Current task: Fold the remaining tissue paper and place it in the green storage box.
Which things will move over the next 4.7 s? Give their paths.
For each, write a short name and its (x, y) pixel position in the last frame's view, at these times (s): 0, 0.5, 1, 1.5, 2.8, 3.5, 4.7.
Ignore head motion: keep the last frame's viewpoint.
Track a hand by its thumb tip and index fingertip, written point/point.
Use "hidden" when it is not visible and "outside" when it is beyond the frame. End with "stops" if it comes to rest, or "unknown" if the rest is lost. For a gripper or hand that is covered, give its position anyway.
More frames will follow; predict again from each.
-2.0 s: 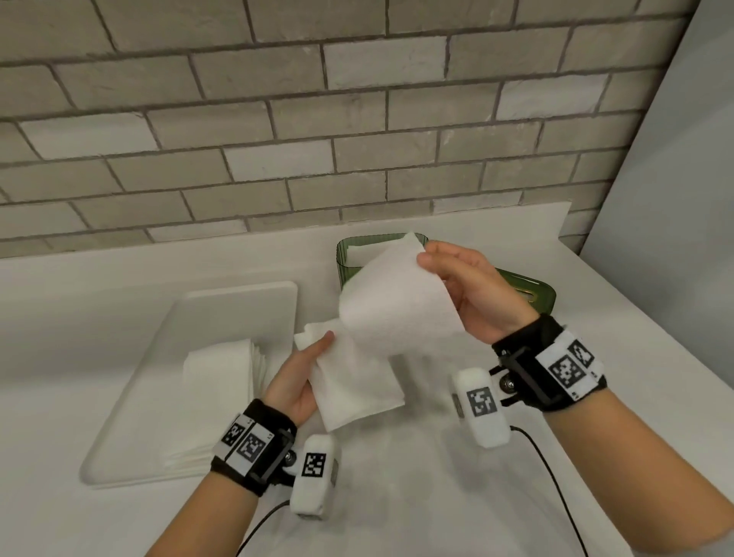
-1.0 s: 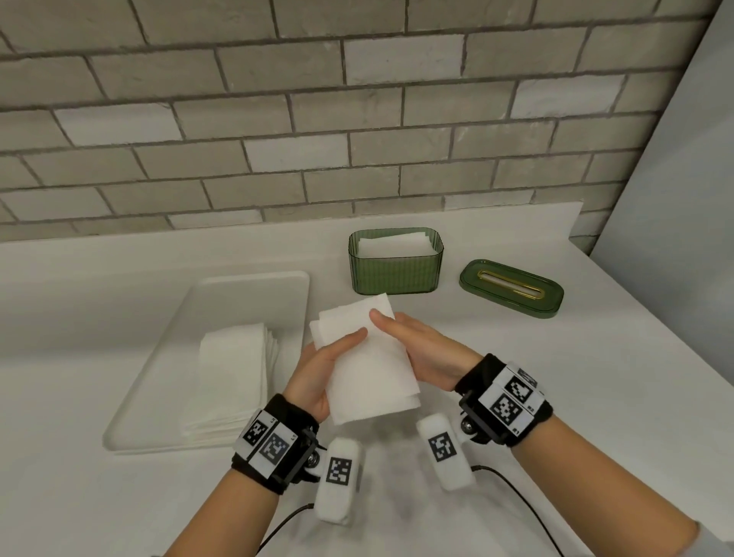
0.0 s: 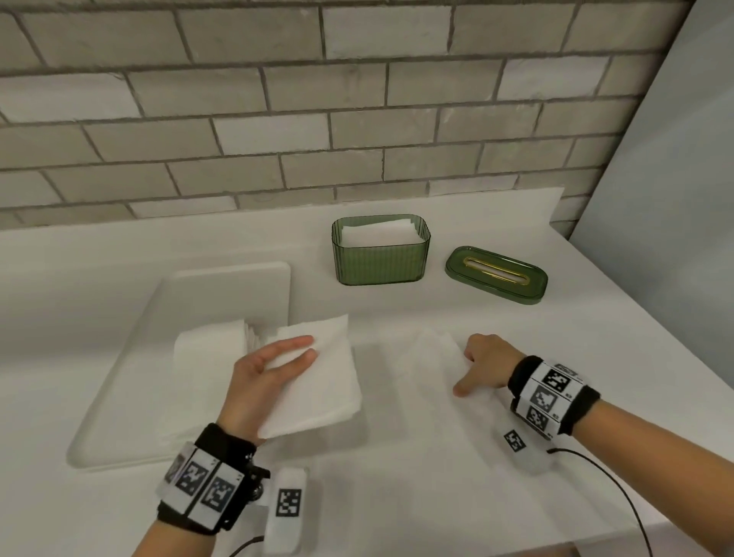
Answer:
small bundle of white tissues: (310, 377) (345, 370) (338, 397) (385, 422) (355, 389) (365, 376) (377, 373)
white tissue sheet: (442, 379) (426, 316) (409, 394) (389, 417) (358, 388) hidden hidden
left hand: (315, 356)/(314, 341) (319, 312)/(344, 325) (310, 296)/(379, 337) (384, 412)/(394, 368) (305, 313)/(346, 303) (359, 366)/(333, 290) (360, 333)/(354, 318)
right hand: (454, 392)/(468, 364) (449, 318)/(431, 293) (426, 384)/(404, 353) (388, 362)/(372, 324) (352, 345)/(331, 308) (368, 282)/(376, 289) (366, 285)/(376, 291)

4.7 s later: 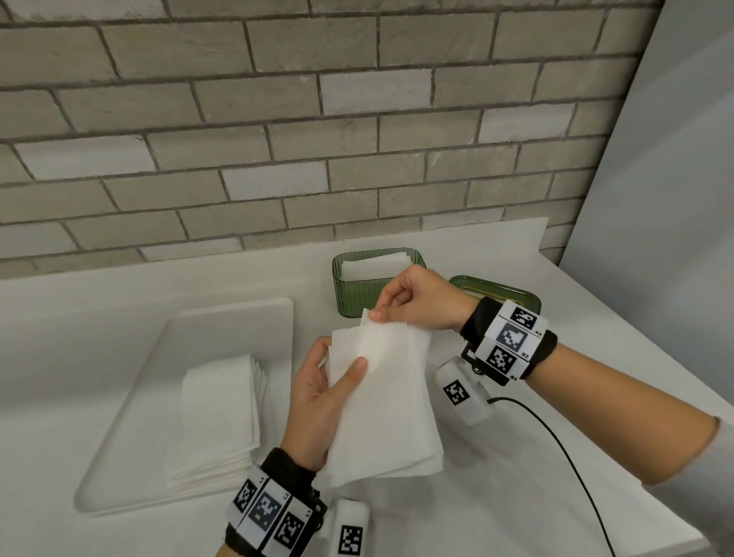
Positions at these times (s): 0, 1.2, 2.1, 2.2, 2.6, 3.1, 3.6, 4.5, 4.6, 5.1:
small bundle of white tissues: (382, 400) (369, 393) (383, 371) (377, 371) (362, 342) (399, 357) (401, 350) (395, 351) (395, 350) (391, 296)
left hand: (364, 361)/(358, 348) (336, 353)/(346, 344) (321, 308)/(368, 328) (354, 323)/(364, 329) (349, 334)/(310, 297) (382, 385)/(379, 363) (391, 369)/(383, 348) (392, 373)/(379, 356) (395, 373)/(379, 359) (366, 304)/(370, 284)
right hand: (367, 315)/(377, 321) (381, 325)/(384, 313) (358, 320)/(368, 310) (356, 320)/(367, 309) (383, 359)/(379, 345) (424, 366)/(417, 346) (420, 361)/(414, 339) (415, 366)/(411, 345) (413, 369)/(410, 345) (411, 294)/(412, 274)

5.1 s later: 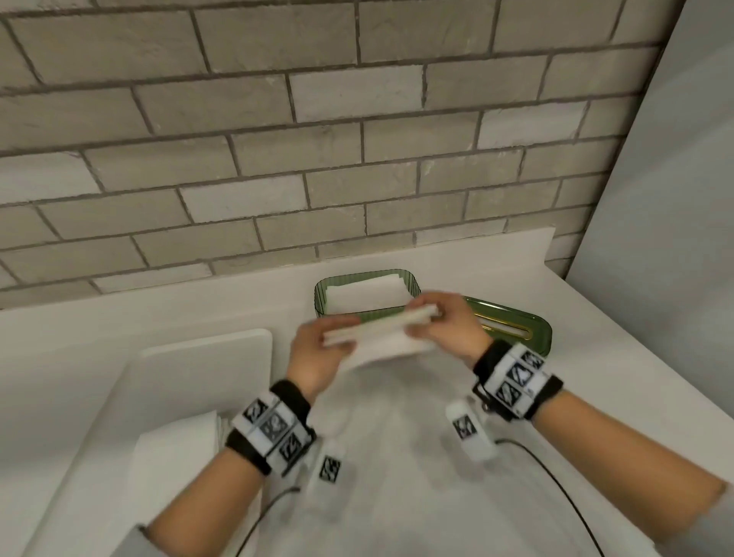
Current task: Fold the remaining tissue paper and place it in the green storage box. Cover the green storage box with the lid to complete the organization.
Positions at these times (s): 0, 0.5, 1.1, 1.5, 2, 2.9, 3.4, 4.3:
green ribbed storage box: (368, 304) (368, 304) (395, 438) (401, 468) stops
small bundle of white tissues: (381, 336) (368, 293) (392, 408) (392, 435) (396, 441) stops
thick stack of white tissues: (178, 469) (178, 469) (178, 469) (178, 469) (181, 495) (188, 481) (183, 481) (260, 550)
left hand: (351, 348)/(356, 324) (338, 302)/(338, 300) (382, 468)/(362, 460) (379, 501)/(356, 486) outside/(147, 520) (167, 540)/(141, 548) (160, 516)/(114, 554) outside
right hand: (404, 335)/(404, 313) (395, 294)/(395, 288) (433, 453)/(439, 445) (434, 507)/(446, 477) outside/(185, 533) (187, 488)/(202, 490) (192, 475)/(208, 491) outside/(262, 555)

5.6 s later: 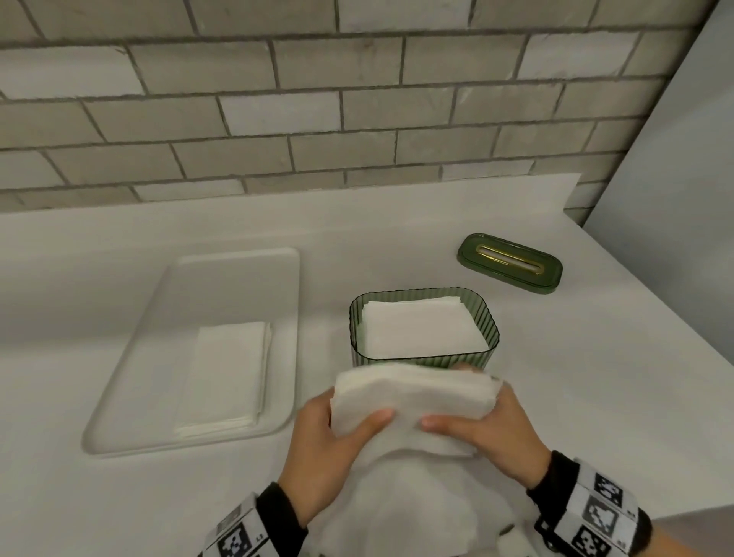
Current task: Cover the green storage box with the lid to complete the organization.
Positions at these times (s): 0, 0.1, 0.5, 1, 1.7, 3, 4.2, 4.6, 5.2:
green lid with gold slot: (509, 262) (509, 262) (509, 262) (509, 262) (509, 262) (504, 264) (419, 313) (416, 324) (430, 320)
thick stack of white tissues: (413, 408) (421, 355) (423, 321) (429, 319) (426, 320) (431, 315) (425, 307) (425, 307) (436, 311)
left hand: (390, 413)/(384, 388) (386, 357)/(377, 332) (371, 309)/(371, 257) (411, 342)/(400, 321) (404, 352)/(406, 336) (402, 301)/(397, 317) (340, 307)/(337, 289) (361, 320)/(354, 304) (400, 306)/(394, 307)
right hand: (427, 431)/(436, 394) (441, 368)/(444, 331) (451, 309)/(460, 264) (458, 326)/(454, 322) (450, 350)/(446, 330) (505, 291)/(516, 243) (447, 355)/(422, 278) (444, 366)/(420, 301) (460, 303)/(464, 305)

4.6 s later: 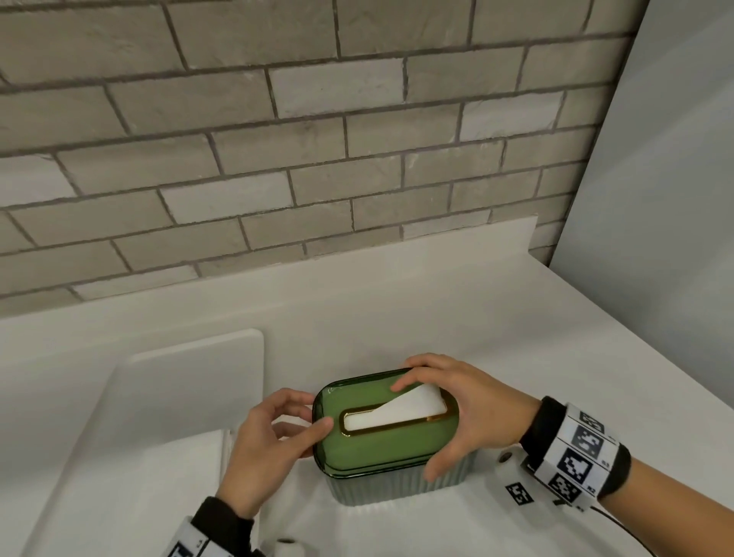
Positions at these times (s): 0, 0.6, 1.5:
left hand: (328, 423)/(319, 403) (369, 405)/(364, 406) (334, 439)/(341, 407)
right hand: (426, 475)/(391, 393) (434, 396)/(439, 396) (470, 432)/(457, 403)

